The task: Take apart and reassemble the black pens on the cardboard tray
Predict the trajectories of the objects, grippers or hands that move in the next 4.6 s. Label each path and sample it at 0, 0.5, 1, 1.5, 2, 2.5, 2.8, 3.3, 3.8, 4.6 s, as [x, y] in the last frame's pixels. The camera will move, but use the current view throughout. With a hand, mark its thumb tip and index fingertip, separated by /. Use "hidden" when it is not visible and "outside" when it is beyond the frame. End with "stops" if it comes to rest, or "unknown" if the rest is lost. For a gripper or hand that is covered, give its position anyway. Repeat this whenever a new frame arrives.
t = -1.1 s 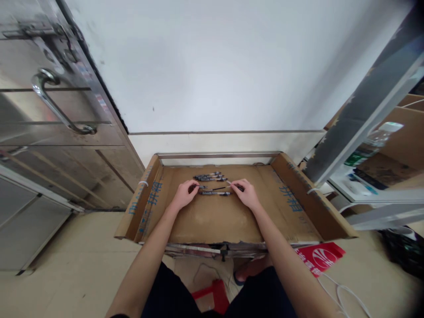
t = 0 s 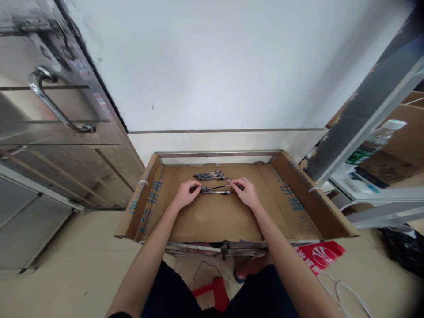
black pen with clear barrel: [199, 187] [200, 187] [200, 187] [200, 187] [201, 188] [197, 179] [198, 181] [204, 183] [209, 187] [205, 183]
left hand: [200, 188]/[202, 187] [200, 188]/[202, 187] [201, 188]/[203, 188] [201, 188]/[202, 187] [202, 189]/[204, 188] [195, 181]/[196, 179] [197, 183]/[197, 180] [200, 185]/[200, 183] [203, 189]/[203, 187] [200, 184]/[199, 183]

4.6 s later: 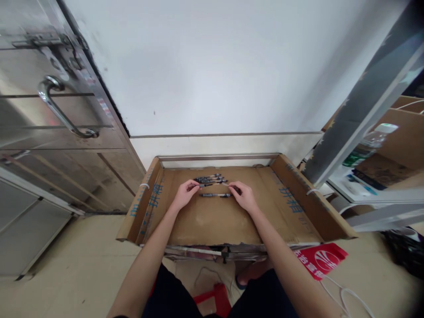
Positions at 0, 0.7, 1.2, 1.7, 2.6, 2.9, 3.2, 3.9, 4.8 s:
black pen with clear barrel: [205, 185] [212, 189] [213, 188] [213, 177] [213, 173] stops
left hand: [200, 187]/[199, 186] [201, 188]/[203, 187] [201, 188]/[201, 186] [201, 176]/[201, 178] [199, 171]/[200, 170] [200, 173]/[199, 170] [202, 173]/[201, 172] stops
right hand: [232, 187]/[229, 187] [227, 190]/[223, 187] [229, 187]/[227, 186] [229, 174]/[227, 174] [231, 171]/[226, 171] [231, 171]/[227, 172] [231, 171]/[227, 172] [230, 174]/[224, 170] [228, 171]/[224, 170]

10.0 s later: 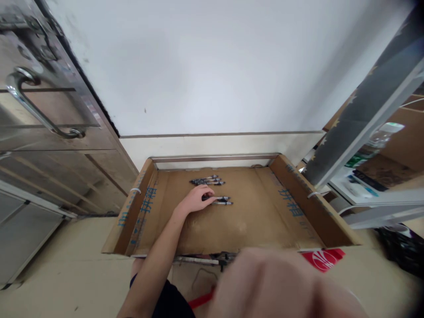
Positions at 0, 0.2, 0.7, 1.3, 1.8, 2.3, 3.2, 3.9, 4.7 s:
left hand: [215, 198]/[215, 197] [211, 192]/[212, 194] [196, 183]/[200, 181] [197, 186]/[198, 185] [200, 190]/[199, 189] [204, 185]/[204, 183] [203, 183]/[203, 182] [204, 184]/[204, 187] [205, 185]/[206, 186]

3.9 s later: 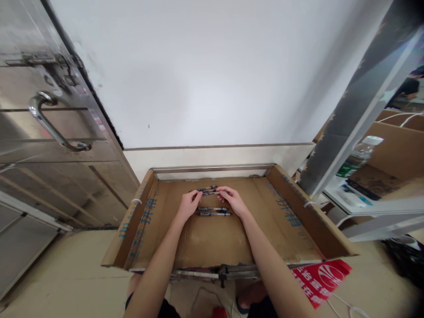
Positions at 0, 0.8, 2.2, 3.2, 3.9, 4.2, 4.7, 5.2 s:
black pen with clear barrel: [209, 193] [209, 193] [206, 191] [206, 196] [207, 191] [200, 198] [199, 193] [200, 207]
right hand: [220, 192]/[217, 190] [222, 192]/[216, 191] [227, 188]/[224, 187] [214, 198]/[211, 195] [222, 190]/[219, 190] stops

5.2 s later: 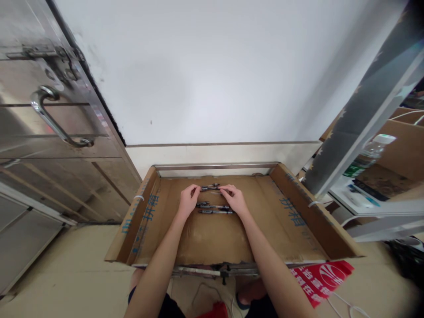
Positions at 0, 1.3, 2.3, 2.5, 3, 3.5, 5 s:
black pen with clear barrel: [203, 204] [203, 204] [203, 204] [203, 204] [203, 204] hidden [200, 185]
left hand: [200, 188]/[201, 192] [201, 188]/[200, 187] [202, 189]/[203, 188] [203, 189]/[203, 188] [206, 194]/[206, 199] [205, 198]/[204, 198] [196, 184]/[197, 182]
right hand: [222, 190]/[218, 189] [232, 183]/[226, 182] [227, 186]/[220, 185] [226, 186]/[220, 185] [231, 184]/[225, 182] stops

